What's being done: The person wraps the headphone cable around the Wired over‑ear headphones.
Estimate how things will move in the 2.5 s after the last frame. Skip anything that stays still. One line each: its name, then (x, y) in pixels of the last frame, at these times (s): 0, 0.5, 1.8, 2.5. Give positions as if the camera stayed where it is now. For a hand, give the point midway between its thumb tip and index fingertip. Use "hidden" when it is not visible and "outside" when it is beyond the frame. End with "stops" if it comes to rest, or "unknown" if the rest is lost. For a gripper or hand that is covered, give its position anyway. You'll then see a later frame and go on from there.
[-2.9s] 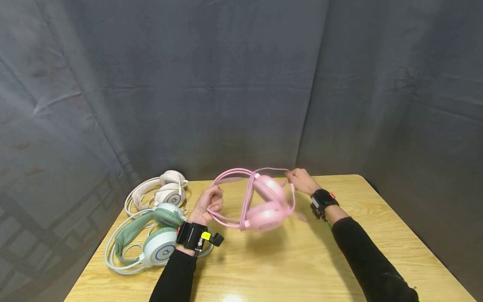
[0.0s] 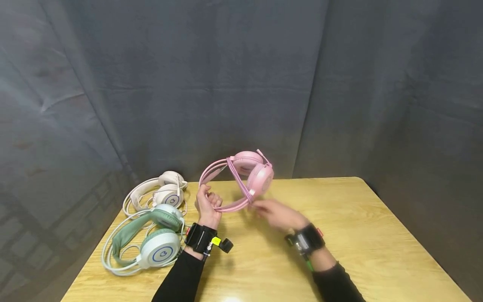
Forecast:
pink over-ear headphones: (240, 180) (231, 179) (224, 184) (241, 193)
left hand: (209, 193) (206, 189) (207, 184) (221, 190)
right hand: (254, 213) (264, 216) (264, 206) (266, 176)

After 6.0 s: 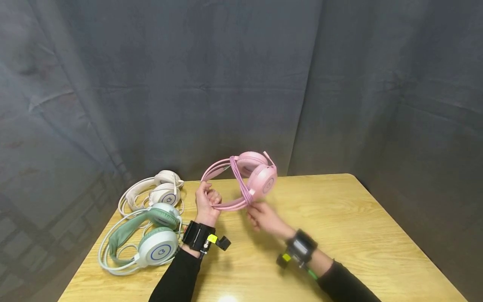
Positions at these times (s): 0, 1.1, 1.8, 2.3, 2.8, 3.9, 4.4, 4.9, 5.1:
pink over-ear headphones: (241, 180) (251, 182) (269, 180) (290, 184) (315, 186) (334, 188) (332, 189) (336, 190) (336, 190)
left hand: (209, 191) (227, 191) (250, 200) (274, 201) (302, 202) (314, 206) (309, 203) (288, 208) (273, 214)
right hand: (246, 210) (254, 202) (277, 193) (314, 194) (338, 198) (344, 206) (357, 193) (313, 199) (307, 200)

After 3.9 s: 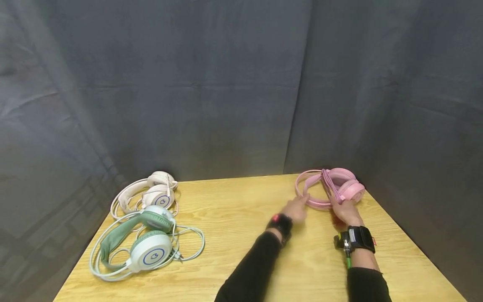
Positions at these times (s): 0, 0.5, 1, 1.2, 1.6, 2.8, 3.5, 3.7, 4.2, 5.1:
mint green over-ear headphones: (136, 242) (136, 242) (136, 242) (136, 242) (136, 242) (137, 242) (165, 229) (191, 222) (235, 213) (263, 195)
left hand: (311, 205) (306, 202) (284, 208) (269, 214) (248, 223) (162, 244) (190, 250) (211, 252) (235, 244) (260, 222)
right hand: (340, 205) (354, 192) (309, 198) (304, 199) (296, 203) (283, 212) (269, 210) (258, 208) (255, 194) (288, 186)

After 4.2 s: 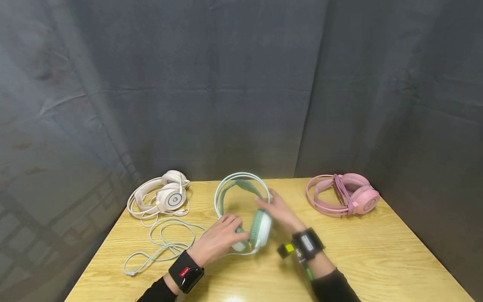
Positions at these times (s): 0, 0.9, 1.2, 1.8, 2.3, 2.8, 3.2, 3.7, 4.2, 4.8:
mint green over-ear headphones: (243, 213) (272, 197) (270, 195) (271, 208) (270, 210) (268, 205) (269, 204) (277, 195) (272, 194) (268, 187)
left hand: (242, 243) (268, 223) (258, 225) (251, 232) (249, 232) (247, 215) (241, 212) (229, 203) (252, 207) (268, 215)
right hand: (264, 195) (297, 189) (290, 189) (292, 199) (290, 203) (297, 195) (302, 192) (312, 188) (303, 187) (304, 189)

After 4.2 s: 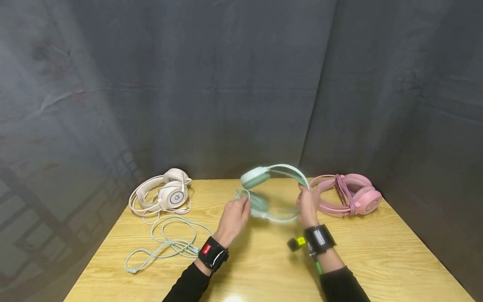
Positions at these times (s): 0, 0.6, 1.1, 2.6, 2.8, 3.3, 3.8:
mint green over-ear headphones: (274, 193) (271, 186) (278, 180) (274, 198) (272, 201) (268, 207) (272, 200)
left hand: (254, 206) (270, 215) (262, 209) (240, 186) (240, 180) (254, 166) (254, 167)
right hand: (305, 187) (306, 189) (315, 187) (308, 188) (306, 189) (300, 192) (301, 186)

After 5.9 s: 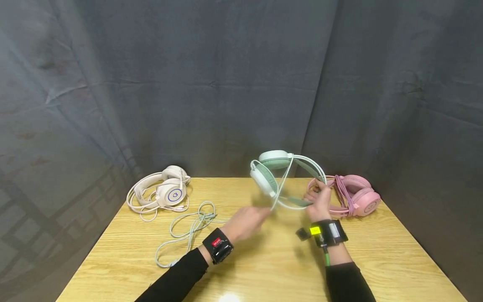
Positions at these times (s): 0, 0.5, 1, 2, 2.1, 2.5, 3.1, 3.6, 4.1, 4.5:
mint green over-ear headphones: (285, 180) (286, 178) (290, 175) (283, 179) (281, 180) (278, 184) (277, 193) (264, 211) (265, 207) (267, 203)
left hand: (271, 218) (267, 216) (252, 211) (247, 203) (246, 200) (242, 200) (239, 188) (247, 174) (249, 167) (251, 167)
right hand: (321, 185) (322, 185) (325, 184) (316, 183) (316, 184) (312, 184) (310, 186) (298, 192) stops

